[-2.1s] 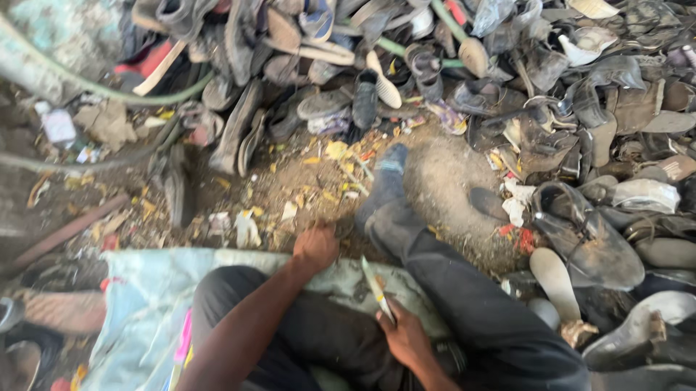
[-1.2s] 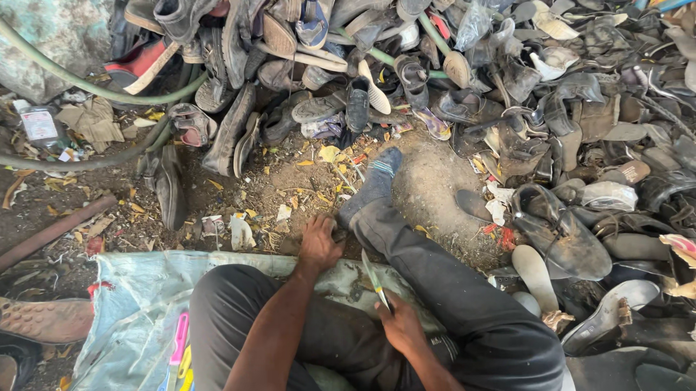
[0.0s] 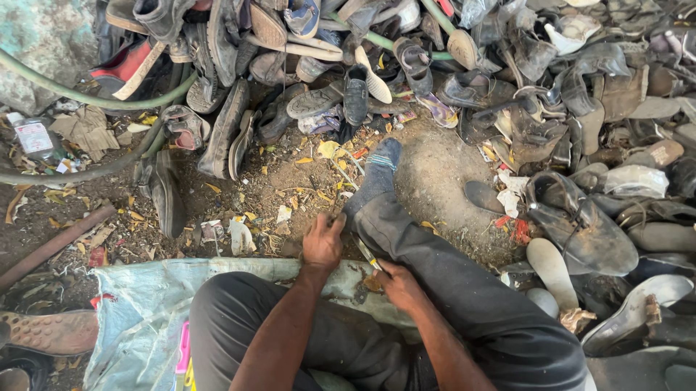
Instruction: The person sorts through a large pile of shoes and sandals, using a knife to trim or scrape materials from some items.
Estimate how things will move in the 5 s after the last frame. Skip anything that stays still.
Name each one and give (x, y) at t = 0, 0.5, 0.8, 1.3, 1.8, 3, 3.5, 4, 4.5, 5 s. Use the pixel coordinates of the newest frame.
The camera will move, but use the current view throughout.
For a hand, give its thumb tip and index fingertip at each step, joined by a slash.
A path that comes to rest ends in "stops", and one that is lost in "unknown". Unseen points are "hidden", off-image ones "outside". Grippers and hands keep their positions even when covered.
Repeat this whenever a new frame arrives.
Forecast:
knife with yellow and black handle: (371, 258) (370, 259) (368, 256) (363, 252) (362, 270) (361, 261) (354, 256) (346, 237) (341, 258) (336, 258)
small worn brown shoe: (340, 228) (337, 233) (335, 232) (330, 230) (330, 234) (329, 217) (327, 218) (327, 222) (318, 225) (314, 228)
left hand: (334, 230)/(343, 214) (346, 237)/(339, 231) (345, 240)/(340, 237) (342, 235)/(332, 217) (344, 237)/(340, 230) (325, 207)/(321, 201) (330, 215)/(328, 209) (328, 217)/(329, 216) (319, 215)/(318, 211) (310, 211)/(309, 208)
right hand: (375, 272)/(379, 260) (373, 271)/(376, 259) (372, 269)/(371, 256) (365, 262)/(364, 251) (365, 277)/(360, 270) (360, 272)/(361, 260) (354, 272)/(359, 259) (348, 254)/(350, 255) (342, 263)/(343, 258) (337, 271)/(338, 267)

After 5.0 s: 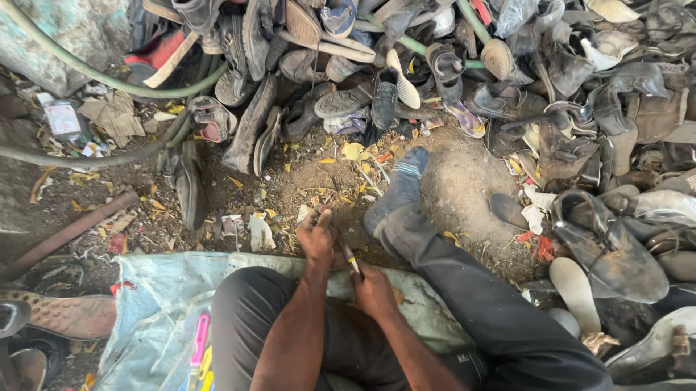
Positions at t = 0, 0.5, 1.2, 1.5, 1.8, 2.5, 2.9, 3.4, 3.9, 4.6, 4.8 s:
knife with yellow and black handle: (352, 261) (378, 300) (394, 293) (390, 281) (376, 271) (363, 279) (359, 281) (364, 263) (355, 247) (350, 241) (336, 305)
small worn brown shoe: (331, 228) (388, 233) (366, 238) (357, 233) (354, 233) (357, 236) (357, 235) (339, 230) (340, 225) (337, 224) (355, 242)
left hand: (328, 211)/(327, 208) (389, 228)/(383, 207) (367, 243)/(355, 215) (352, 239)/(341, 240) (351, 233)/(343, 233) (352, 239)/(347, 239) (352, 236)/(347, 234) (311, 211)/(317, 211) (347, 224)/(332, 218) (339, 220)/(332, 222) (305, 200)/(303, 210)
right hand: (352, 273)/(353, 270) (377, 311)/(381, 302) (394, 307)/(395, 294) (389, 294)/(391, 281) (374, 278)/(374, 275) (364, 286)/(363, 292) (360, 293)/(359, 290) (363, 279)/(367, 265) (355, 259)/(358, 240) (351, 258)/(353, 240) (337, 316)/(336, 292)

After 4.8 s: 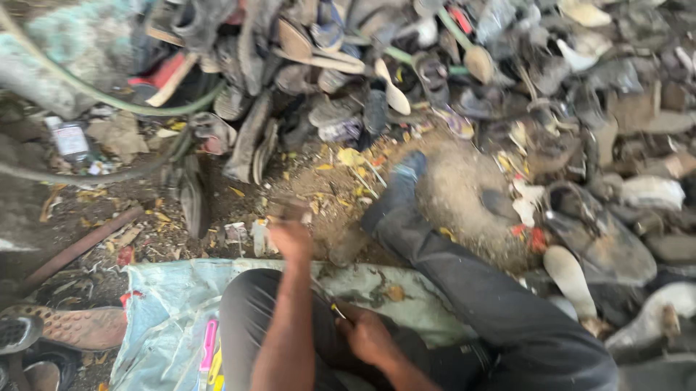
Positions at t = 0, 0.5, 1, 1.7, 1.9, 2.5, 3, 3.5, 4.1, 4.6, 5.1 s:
knife with yellow and black handle: (334, 307) (401, 317) (401, 297) (386, 302) (394, 302) (394, 286) (403, 290) (394, 298) (394, 301) (380, 272) (359, 246)
small worn brown shoe: (348, 245) (363, 227) (321, 225) hidden hidden hidden hidden hidden hidden hidden hidden
pink-lined shoe upper piece: (288, 211) (396, 209) (538, 206) stops
dark flat shoe with pale sole edge: (265, 152) (265, 152) (265, 152) (265, 152) (272, 144) (328, 211) (330, 230) (341, 235) (345, 230) (348, 228) (345, 222)
left hand: (300, 212)/(299, 222) (381, 238)/(358, 211) (331, 247)/(316, 231) (232, 216)/(226, 205) (280, 173)/(263, 178) (363, 243)/(354, 232) (313, 236)/(307, 224) (332, 251)/(330, 253) (351, 248)/(340, 234) (353, 242)/(344, 237) (350, 239)/(340, 236)
right hand: (336, 318)/(333, 295) (403, 335)/(407, 312) (405, 316)/(407, 289) (385, 313)/(383, 287) (393, 313)/(391, 291) (395, 307)/(396, 287) (405, 312)/(408, 290) (398, 319)/(400, 301) (394, 314)/(395, 301) (383, 289)/(384, 275) (365, 272)/(367, 248)

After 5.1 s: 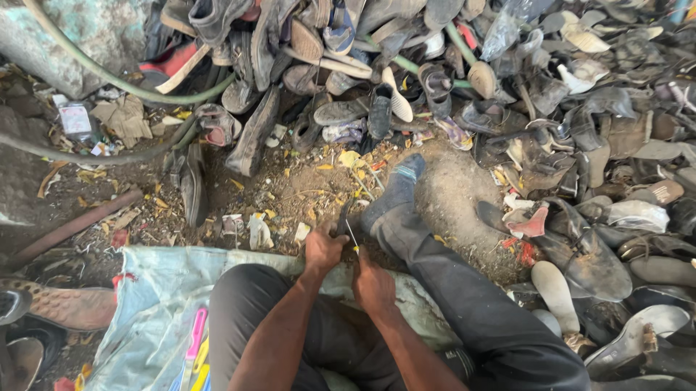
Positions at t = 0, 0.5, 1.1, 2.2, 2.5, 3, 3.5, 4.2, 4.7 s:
knife with yellow and black handle: (356, 247) (357, 265) (353, 279) (356, 297) (379, 299) (372, 275) (362, 264) (367, 296) (361, 293)
dark flat shoe with pale sole edge: (344, 223) (345, 225) (343, 225) (349, 227) (357, 232) (344, 226) (344, 228) (341, 234) (343, 239)
left hand: (347, 240)/(338, 235) (344, 236)/(337, 234) (342, 233)/(336, 232) (352, 246)/(338, 223) (359, 253)/(351, 253) (352, 240)/(348, 241) (352, 246)/(348, 249) (347, 243)/(347, 239) (345, 241)/(346, 237)
right hand: (360, 272)/(363, 250) (360, 284)/(360, 270) (361, 291)/(354, 292) (354, 311)/(348, 311) (377, 314)/(373, 309) (373, 289)/(373, 279) (361, 276)/(362, 272) (368, 311)/(369, 301) (358, 307)/(360, 304)

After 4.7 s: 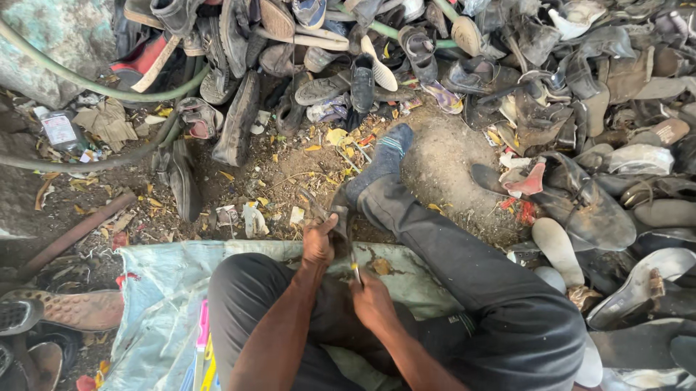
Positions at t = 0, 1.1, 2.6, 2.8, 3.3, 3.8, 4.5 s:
knife with yellow and black handle: (355, 267) (351, 284) (368, 263) (369, 255) stops
dark flat shoe with pale sole edge: (331, 215) (341, 221) (340, 202) (321, 207) (337, 197) (330, 198) (329, 200)
left hand: (334, 216)/(336, 213) (333, 211)/(335, 206) (352, 239)/(351, 237) (358, 233)/(352, 227) (368, 236)/(367, 227) (361, 228)/(350, 228) (357, 228)/(350, 226)
right hand: (352, 281)/(354, 278) (343, 297)/(348, 282) (365, 271)/(362, 266) (372, 265)/(371, 256) (375, 271)/(377, 263) (371, 262)/(372, 257) (374, 265)/(375, 263)

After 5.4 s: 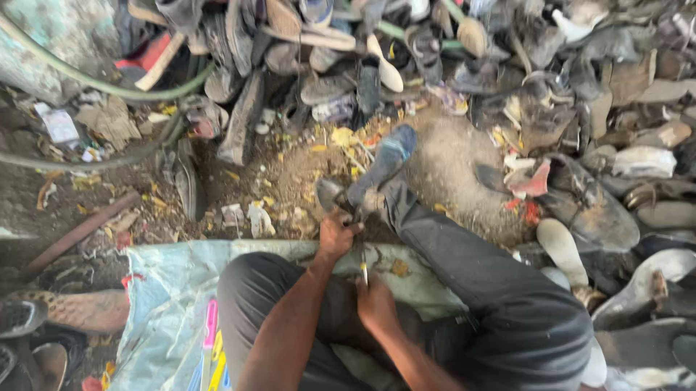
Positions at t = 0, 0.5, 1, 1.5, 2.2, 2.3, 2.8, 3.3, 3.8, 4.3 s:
knife with yellow and black handle: (363, 266) (361, 264) (360, 256) (369, 262) (373, 251) (372, 262) (369, 261) (362, 252) (360, 255) (360, 262)
dark flat shoe with pale sole edge: (336, 201) (336, 196) (333, 195) (337, 196) (331, 214) (332, 215) (329, 221) (328, 212) stops
right hand: (359, 273)/(362, 272) (357, 273)/(360, 275) (357, 270)/(355, 276) (366, 275)/(366, 280) (371, 264)/(371, 268) (369, 269)/(371, 264) (365, 263)/(366, 261) (361, 272)/(361, 274) stops

